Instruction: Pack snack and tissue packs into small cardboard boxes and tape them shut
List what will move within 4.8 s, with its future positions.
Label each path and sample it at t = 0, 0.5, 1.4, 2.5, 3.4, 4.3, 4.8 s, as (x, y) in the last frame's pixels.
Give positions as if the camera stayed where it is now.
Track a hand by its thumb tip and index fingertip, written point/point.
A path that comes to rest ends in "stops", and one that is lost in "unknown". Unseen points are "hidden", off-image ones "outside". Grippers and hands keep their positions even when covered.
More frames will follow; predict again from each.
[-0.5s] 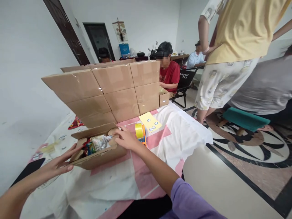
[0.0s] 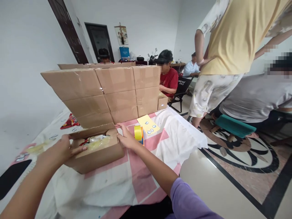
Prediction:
tape dispenser with yellow roll: (139, 134) (139, 134) (138, 137) (140, 127) (139, 136) stops
strip of clear tape: hidden hidden hidden (137, 145) (127, 151) (91, 136) (94, 140)
right hand: (116, 135)/(114, 125) (108, 143)/(107, 143) (136, 137)/(136, 135) (145, 120)/(139, 125) (137, 133)/(140, 133) (93, 126)/(102, 127) (95, 136)/(99, 136)

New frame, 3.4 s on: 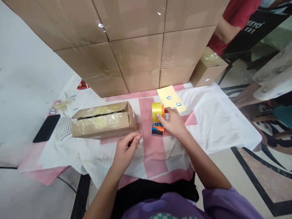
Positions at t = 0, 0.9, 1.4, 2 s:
small cardboard box with flaps: (104, 120) (107, 121) (109, 120) (110, 120)
strip of clear tape: (141, 135) (92, 114) (102, 114) (105, 113)
left hand: (140, 136)/(143, 137) (101, 135)/(95, 125) (107, 129)/(103, 116) (108, 129)/(107, 119)
right hand: (156, 114)/(160, 113) (86, 104)/(102, 104) (103, 109)/(108, 110) (107, 107)/(110, 96)

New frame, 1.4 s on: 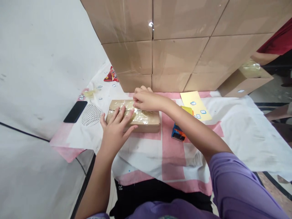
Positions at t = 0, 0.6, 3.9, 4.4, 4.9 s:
yellow label sheet: (196, 106) (196, 106) (196, 106) (196, 106) (202, 102)
small blue-edged label sticker: hidden hidden (209, 112) (207, 106) (204, 100)
right hand: (134, 104)/(138, 106) (136, 102)/(140, 92) (210, 106)/(204, 103) (201, 100)/(197, 101) (205, 100)/(202, 100)

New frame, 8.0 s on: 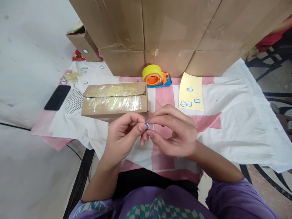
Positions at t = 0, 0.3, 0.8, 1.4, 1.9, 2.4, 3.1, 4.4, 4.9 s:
small cardboard box with flaps: (115, 101) (115, 101) (115, 101) (115, 101) (115, 101) (115, 101) (115, 102) hidden (110, 104)
small blue-edged label sticker: (147, 125) (153, 123) (191, 93) (214, 87) (215, 86) (212, 85) (155, 99) (153, 99) (150, 100)
small blue-edged label sticker: hidden (151, 123) (162, 125) (193, 93) hidden hidden (184, 101) stops
left hand: (145, 124)/(145, 128) (149, 123)/(149, 128) (157, 123)/(157, 129) (192, 96)/(191, 92) (186, 95)/(186, 92) (186, 98)/(182, 97) (103, 99)/(101, 95) unknown
right hand: (147, 133)/(145, 127) (155, 123)/(156, 130) (201, 90)/(193, 97) (215, 84)/(212, 88) (214, 83)/(212, 88) (212, 83)/(209, 89) (157, 100)/(156, 98) (155, 100)/(154, 100) (154, 103)/(153, 102)

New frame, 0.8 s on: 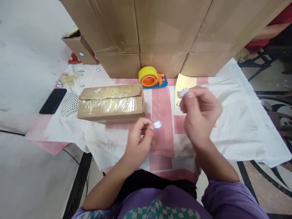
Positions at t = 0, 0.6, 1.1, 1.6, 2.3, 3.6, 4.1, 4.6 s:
small cardboard box with flaps: (112, 103) (112, 103) (112, 103) (112, 103) (111, 104) hidden (107, 106) (106, 107)
small blue-edged label sticker: (183, 93) (208, 86) (208, 86) (205, 84) (151, 100) (149, 100) stops
small blue-edged label sticker: (157, 125) (188, 93) hidden hidden (179, 101) stops
left hand: (153, 123)/(153, 129) (187, 96)/(187, 92) (181, 95)/(181, 92) (181, 98)/(177, 98) (99, 101)/(96, 97) unknown
right hand: (191, 90)/(185, 97) (208, 83)/(205, 88) (207, 82)/(206, 88) (205, 83)/(203, 89) (152, 100)/(152, 99) (151, 101)/(150, 101) stops

